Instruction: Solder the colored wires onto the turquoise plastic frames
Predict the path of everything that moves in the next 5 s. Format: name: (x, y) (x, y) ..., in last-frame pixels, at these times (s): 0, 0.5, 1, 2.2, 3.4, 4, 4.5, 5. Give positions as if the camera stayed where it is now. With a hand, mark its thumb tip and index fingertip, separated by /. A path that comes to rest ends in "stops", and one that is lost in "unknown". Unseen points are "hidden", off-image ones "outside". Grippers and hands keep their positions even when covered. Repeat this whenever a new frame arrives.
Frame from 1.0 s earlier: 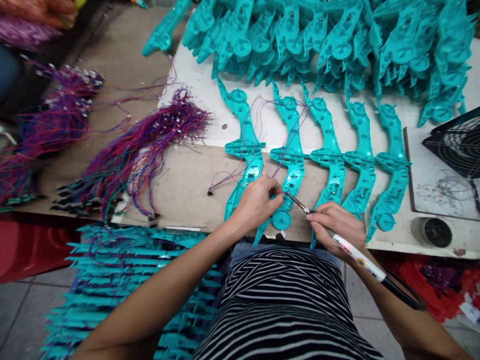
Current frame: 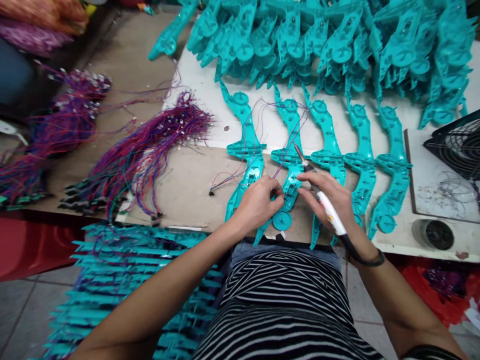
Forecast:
white soldering iron: (327, 205) (317, 201) (363, 236) (372, 231) (367, 238) (363, 212) (337, 202) (326, 202)
turquoise plastic frame: (290, 157) (290, 157) (290, 157) (290, 157) (290, 157) (292, 159) (284, 157) (245, 153)
red and purple wire set: (289, 138) (289, 139) (286, 141) (286, 140) (286, 140) (287, 139) (288, 139) (251, 138)
left hand: (277, 197)/(280, 197) (285, 188)/(287, 189) (287, 186)/(289, 188) (287, 187)/(289, 189) (288, 187)/(289, 189) (287, 187)/(288, 188) (284, 202)/(284, 178) (254, 198)/(240, 174)
right hand: (301, 190)/(296, 180) (294, 182)/(286, 173) (326, 205)/(317, 203) (338, 202)/(333, 194) (332, 209)/(323, 203) (341, 189)/(344, 175) (322, 189)/(324, 170) (308, 191)/(312, 170)

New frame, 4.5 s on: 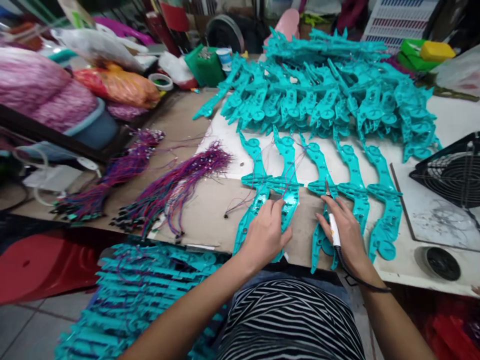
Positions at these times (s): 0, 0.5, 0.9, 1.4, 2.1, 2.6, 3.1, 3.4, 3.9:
white soldering iron: (333, 225) (322, 224) (315, 229) (312, 228) (316, 229) (317, 229) (316, 229) (317, 231) (325, 227)
turquoise plastic frame: (286, 186) (256, 183) stops
red and purple wire set: (289, 172) (260, 172) (254, 173) stops
red and purple wire set: hidden hidden hidden hidden (150, 181) (160, 177) (135, 110) (127, 105) outside
left hand: (286, 224)/(286, 203) (261, 220)/(250, 200) (139, 206)/(145, 205) (137, 196)/(138, 202) (135, 176)/(122, 179) (155, 184)/(145, 183) (97, 83)/(107, 91) (95, 73)/(89, 79) outside
right hand: (318, 213)/(319, 196) (306, 214)/(309, 196) (298, 220)/(301, 195) (297, 219)/(299, 195) (299, 220)/(303, 196) (300, 219)/(305, 198) (301, 216)/(304, 200) (302, 215)/(303, 200) (309, 212)/(311, 197)

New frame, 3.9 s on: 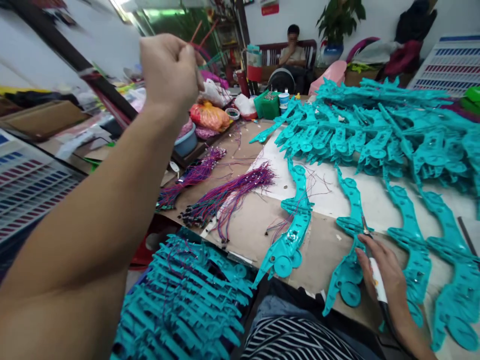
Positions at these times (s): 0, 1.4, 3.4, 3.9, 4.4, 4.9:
white soldering iron: (377, 274) hidden hidden hidden hidden outside
red and purple wire set: (201, 38) outside hidden hidden hidden (360, 201)
red and purple wire set: hidden outside outside outside outside (428, 252)
left hand: (191, 49)/(206, 66) outside unknown

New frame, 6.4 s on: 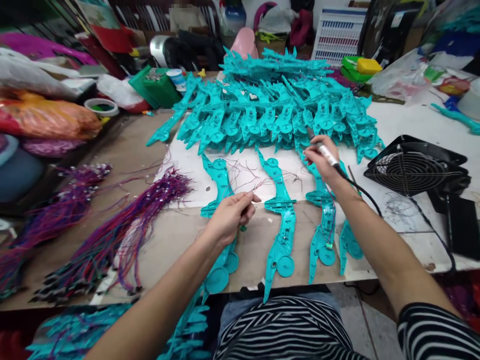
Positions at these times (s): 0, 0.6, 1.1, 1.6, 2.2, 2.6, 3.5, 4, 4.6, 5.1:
white soldering iron: (327, 155) (327, 165) (322, 185) (294, 194) (303, 240) (429, 279) (446, 233) (387, 295) (350, 299) (353, 299)
red and purple wire set: (257, 188) (278, 170) (259, 201) (263, 211) (268, 214) (272, 207) (280, 202) (274, 203) stops
left hand: (258, 191)/(258, 201) (279, 165)/(278, 178) (243, 213)/(244, 202) (276, 223)/(272, 226) (282, 234)/(279, 237) (279, 238)/(275, 240) (286, 235)/(281, 237) (286, 237)/(285, 239) stops
right hand: (307, 149)/(313, 141) (294, 165)/(304, 146) (288, 200)/(290, 180) (273, 192)/(270, 188) (280, 231)/(282, 223) (382, 233)/(374, 228) (417, 210)/(412, 209) (344, 258)/(336, 255) (315, 265)/(307, 260) (318, 265)/(310, 259)

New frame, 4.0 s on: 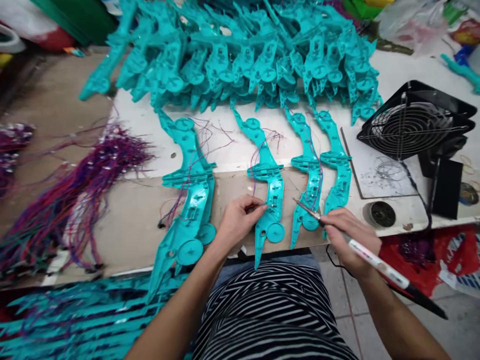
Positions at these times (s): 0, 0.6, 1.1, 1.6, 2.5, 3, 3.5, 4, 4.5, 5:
white soldering iron: (371, 259) (331, 265) (335, 264) (303, 225) (339, 250) (336, 250) (338, 250) (352, 235) (337, 216) (344, 215)
turquoise plastic frame: (268, 172) (268, 172) (268, 172) (268, 172) (268, 172) (268, 172) (268, 172) (268, 172) (246, 171) (163, 182)
red and purple wire set: (253, 170) (254, 171) (254, 171) (253, 170) (258, 162) (259, 163) (258, 162) (260, 161) (235, 158) (152, 185)
left hand: (267, 206)/(266, 209) (266, 207)/(266, 210) (266, 208)/(266, 210) (265, 208)/(266, 210) (271, 198)/(271, 200) (271, 198)/(271, 201) (271, 198)/(270, 200) (272, 199)/(269, 191) (249, 216)/(239, 185) (180, 221)/(162, 195)
right hand: (329, 224)/(319, 221) (296, 233)/(288, 228) (300, 233)/(291, 227) (282, 206)/(273, 194) (304, 218)/(294, 215) (300, 219)/(289, 218) (304, 218)/(294, 217) (325, 206)/(319, 193) (314, 195)/(317, 181) (326, 194)/(328, 180)

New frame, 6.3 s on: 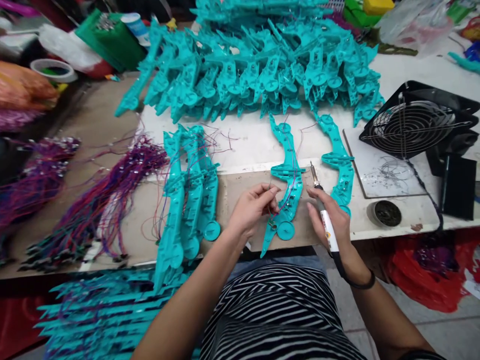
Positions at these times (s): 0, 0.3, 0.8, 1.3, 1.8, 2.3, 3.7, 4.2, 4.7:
white soldering iron: (328, 226) (331, 213) (307, 214) (352, 249) (348, 258) (350, 263) (308, 216) (352, 245) (350, 249)
red and purple wire set: (293, 175) (296, 171) (296, 156) (297, 162) stops
left hand: (281, 189)/(278, 192) (274, 186)/(276, 190) (282, 194)/(288, 195) (282, 205)/(284, 205) (281, 204)/(283, 205) (281, 204)/(283, 206) (282, 201)/(284, 199) (287, 197)/(286, 199) (286, 197)/(287, 198)
right hand: (309, 205)/(307, 189) (308, 192)/(309, 175) (291, 192)/(281, 180) (314, 221)/(306, 211) (312, 228)/(305, 227) (314, 229)/(305, 226) (289, 195)/(284, 182) (320, 213)/(312, 210) (316, 219)/(309, 217)

